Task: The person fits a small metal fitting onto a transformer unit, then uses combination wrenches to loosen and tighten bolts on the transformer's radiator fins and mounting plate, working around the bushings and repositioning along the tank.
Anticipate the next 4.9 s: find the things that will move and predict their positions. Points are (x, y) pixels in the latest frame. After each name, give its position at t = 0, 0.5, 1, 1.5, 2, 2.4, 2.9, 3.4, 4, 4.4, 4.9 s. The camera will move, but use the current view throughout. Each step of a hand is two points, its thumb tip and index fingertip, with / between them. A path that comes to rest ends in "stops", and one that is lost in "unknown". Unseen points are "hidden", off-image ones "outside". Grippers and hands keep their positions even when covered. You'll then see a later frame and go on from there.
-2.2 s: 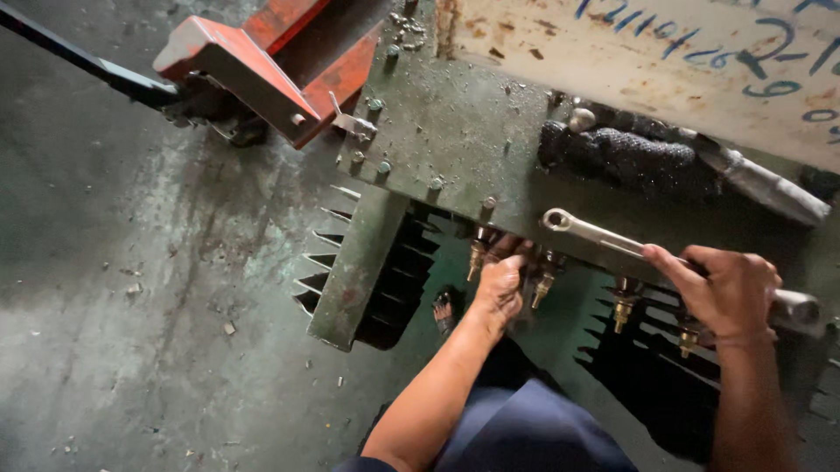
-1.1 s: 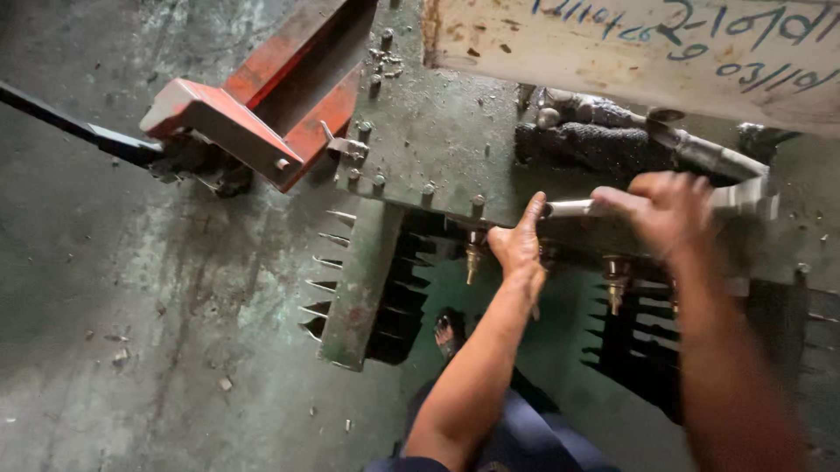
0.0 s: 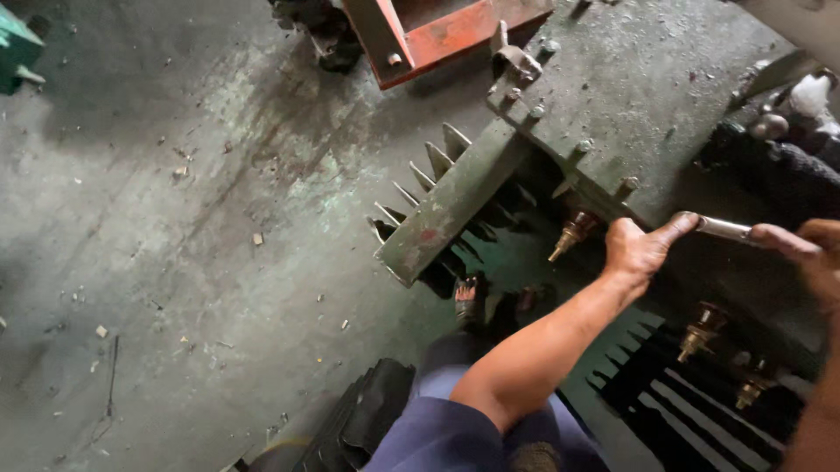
long silver ring spanner: (801, 245) (736, 326) (729, 330) (795, 271) (726, 302) (777, 238) (777, 228) (748, 277) (839, 320) (800, 294) (766, 356)
small open-ended wrench: hidden hidden hidden hidden hidden hidden hidden (591, 270) (611, 297) (633, 306) (628, 306)
left hand: (699, 214)/(670, 229) (716, 202)/(680, 241) (712, 208)/(674, 226) (691, 214)/(662, 209) (690, 177)/(657, 170) (654, 206)/(621, 205) (658, 171)/(633, 167) (643, 197)/(625, 177) (633, 274)/(643, 259) (668, 272)/(670, 256) (692, 238)/(669, 240)
right hand: (750, 254)/(780, 279) (742, 280)/(753, 273) (730, 310)/(734, 327) (745, 282)/(773, 299) (734, 273)/(764, 309) (738, 247)/(782, 252) (736, 217)/(787, 250) (726, 261)/(748, 302) (796, 308)/(825, 332) (768, 293)/(809, 305) (754, 318)/(760, 323)

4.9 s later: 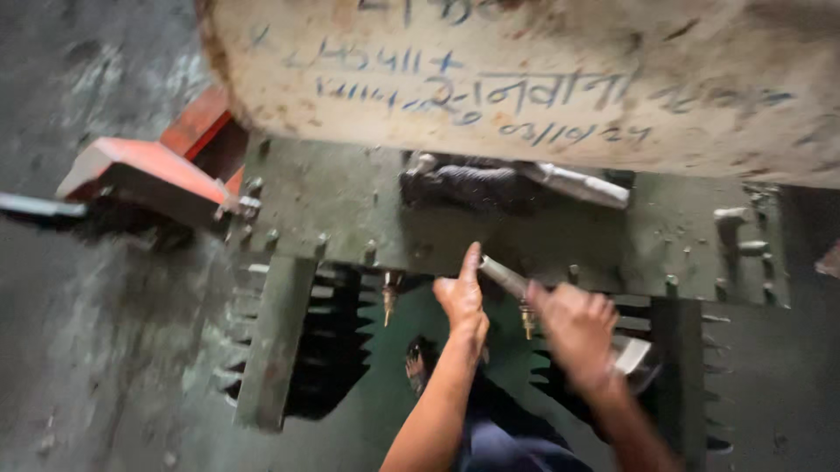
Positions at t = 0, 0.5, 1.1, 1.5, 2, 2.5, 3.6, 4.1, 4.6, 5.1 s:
long silver ring spanner: (556, 308) (536, 309) (537, 318) (535, 328) (555, 270) (536, 259) (523, 239) (539, 230) (524, 252) (526, 235)
small open-ended wrench: (468, 324) (468, 325) (463, 322) (463, 322) (463, 323) (462, 323) (445, 331) (449, 299) (452, 316) (441, 308)
left hand: (473, 246)/(469, 253) (464, 244)/(465, 251) (461, 240)/(459, 250) (473, 239)/(466, 274) (468, 241)/(465, 266) (457, 239)/(460, 252) (432, 246)/(429, 274) (449, 210)/(455, 224) (438, 232)/(444, 256) (434, 220)/(433, 243)
right hand: (530, 286)/(542, 285) (509, 300)/(535, 315) (525, 290)/(522, 275) (518, 290)/(526, 301) (510, 279)/(545, 269) (513, 262)/(543, 262) (501, 253)/(541, 241) (511, 250)/(549, 239) (509, 256)/(556, 255) (509, 238)/(545, 234)

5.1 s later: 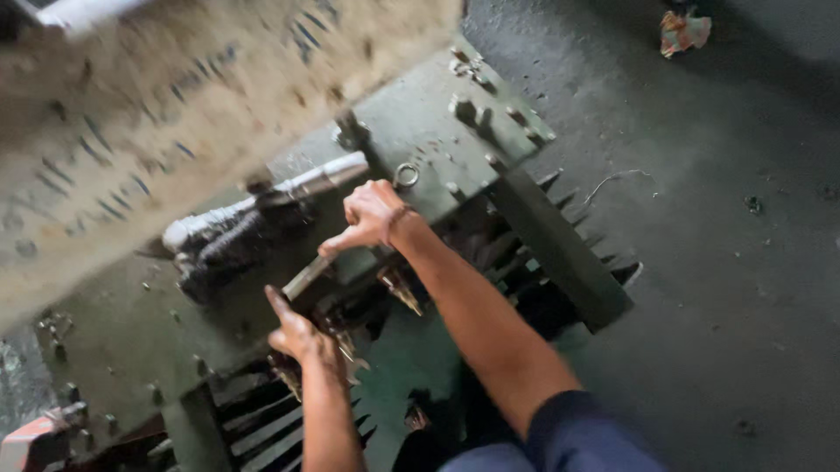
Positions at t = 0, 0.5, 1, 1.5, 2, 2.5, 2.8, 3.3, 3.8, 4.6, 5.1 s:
long silver ring spanner: (346, 237) (387, 301) (377, 223) (366, 209) (401, 201) (456, 199) (481, 258) (463, 266) (505, 254) (469, 262) (455, 192)
small open-ended wrench: (341, 346) (353, 346) hidden hidden hidden (432, 285) (437, 284) (423, 307) (426, 304) (430, 299) (421, 309)
left hand: (267, 286)/(294, 300) (273, 288)/(306, 287) (305, 299)/(294, 307) (275, 274)/(285, 277) (382, 294)/(382, 287) (400, 274)/(392, 269) (398, 267)/(399, 262) (397, 281)/(401, 273) (410, 270)/(405, 260) (403, 269)/(402, 266) (362, 251)/(354, 253)
right hand: (330, 253)/(366, 223) (372, 299)/(403, 291) (358, 252)/(397, 222) (338, 231)/(376, 209) (374, 225)/(406, 206) (435, 221)/(475, 200) (451, 254)/(481, 256) (436, 265)/(466, 275) (483, 243)/(512, 257) (434, 257)/(472, 266) (436, 212)/(473, 193)

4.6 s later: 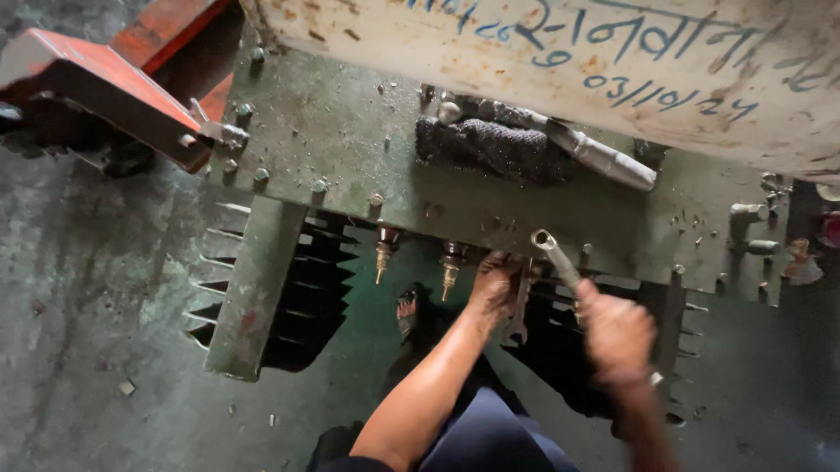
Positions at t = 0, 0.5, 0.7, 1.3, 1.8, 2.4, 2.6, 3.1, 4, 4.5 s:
long silver ring spanner: (595, 311) (635, 250) (616, 288) (601, 285) (598, 219) (625, 239) (567, 305) (610, 227) (605, 212) (607, 243)
small open-ended wrench: (522, 298) (513, 299) (509, 300) (498, 302) (489, 306) (490, 269) (490, 282) (486, 288) (478, 299) hidden
left hand: (525, 256)/(527, 253) (542, 228)/(523, 217) (526, 230)/(512, 227) (518, 220)/(500, 222) (506, 229)/(487, 224) (517, 181)/(492, 181) (510, 199)/(491, 210) (514, 216)/(501, 209) (492, 223)/(479, 227) (516, 211)/(506, 204)
right hand: (575, 281)/(586, 312) (603, 248)/(643, 263) (574, 257)/(604, 276) (572, 269)/(592, 292) (576, 231)/(614, 226) (574, 231)/(613, 250) (558, 291)/(564, 314) (573, 244)/(603, 238) (580, 221)/(622, 225) (578, 240)/(597, 255)

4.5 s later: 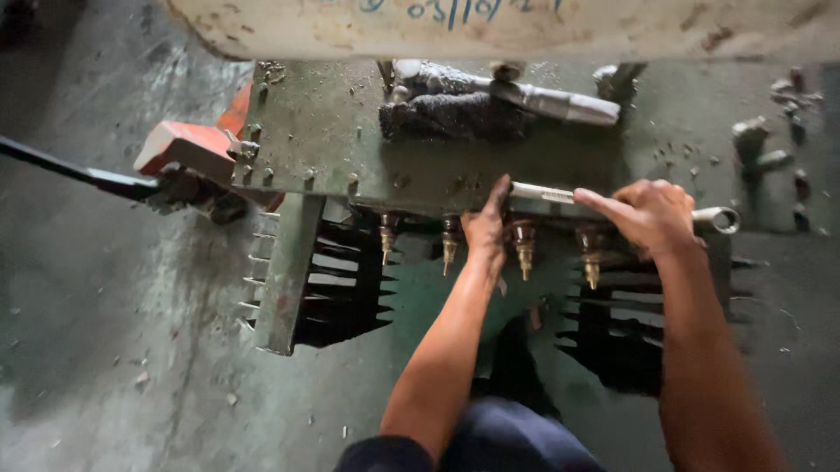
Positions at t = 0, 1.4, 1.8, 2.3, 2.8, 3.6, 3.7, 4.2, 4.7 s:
long silver ring spanner: (619, 203) (619, 258) (606, 260) (639, 274) (644, 278) (677, 185) (677, 165) (668, 230) (623, 286)
small open-ended wrench: hidden (589, 252) (580, 251) (551, 281) (536, 274) (563, 268) (569, 271) (565, 283) (561, 288)
left hand: (505, 182)/(502, 181) (554, 217)/(556, 216) (546, 218)/(557, 219) (539, 246)/(539, 235) (533, 259)/(531, 229) (554, 205)/(552, 206) (557, 197)/(545, 205) (563, 192)/(552, 196) (557, 193)/(550, 199)
right hand: (582, 203)/(616, 219) (617, 243)/(610, 267) (605, 248)/(608, 283) (629, 273)/(631, 282) (639, 271)/(638, 297) (643, 199)/(679, 198) (627, 190)/(633, 171) (623, 215)/(666, 226) (618, 250)/(634, 274)

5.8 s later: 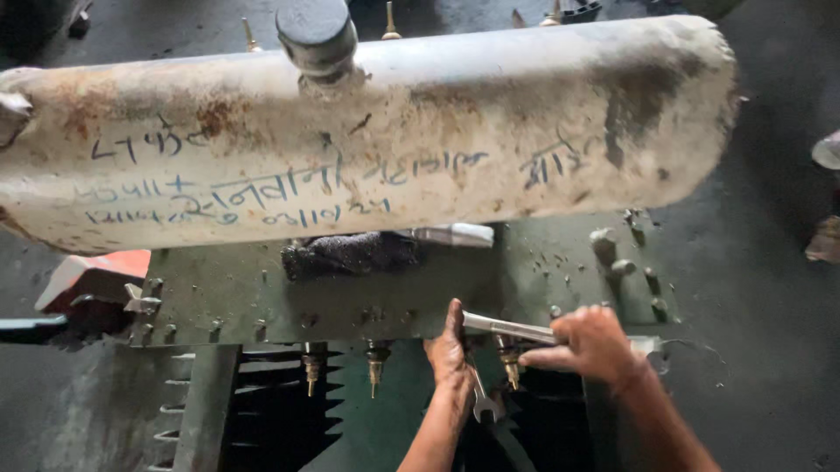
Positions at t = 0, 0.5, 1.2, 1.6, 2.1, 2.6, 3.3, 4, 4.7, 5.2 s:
long silver ring spanner: (556, 337) (553, 345) (559, 330) (570, 312) (562, 290) (564, 300) (625, 388) (632, 304) (644, 368) (588, 398)
small open-ended wrench: (475, 380) (468, 389) (491, 343) (482, 378) (480, 369) (479, 360) (555, 361) (548, 356) (554, 360) (551, 352)
left hand: (455, 304)/(442, 302) (446, 314)/(452, 325) (468, 258)/(476, 277) (464, 301)/(463, 303) (463, 285)/(469, 294) (459, 288)/(463, 289) (518, 327)/(520, 331) (520, 308)/(531, 312) (531, 314)/(538, 323) (530, 324)/(524, 318)
right hand: (529, 355)/(566, 338) (530, 363)/(565, 355) (524, 334)/(564, 343) (540, 319)/(585, 331) (534, 292)/(569, 296) (531, 306)/(570, 318) (615, 380)/(632, 420) (621, 311)/(644, 315) (626, 363)/(657, 394) (566, 363)/(578, 412)

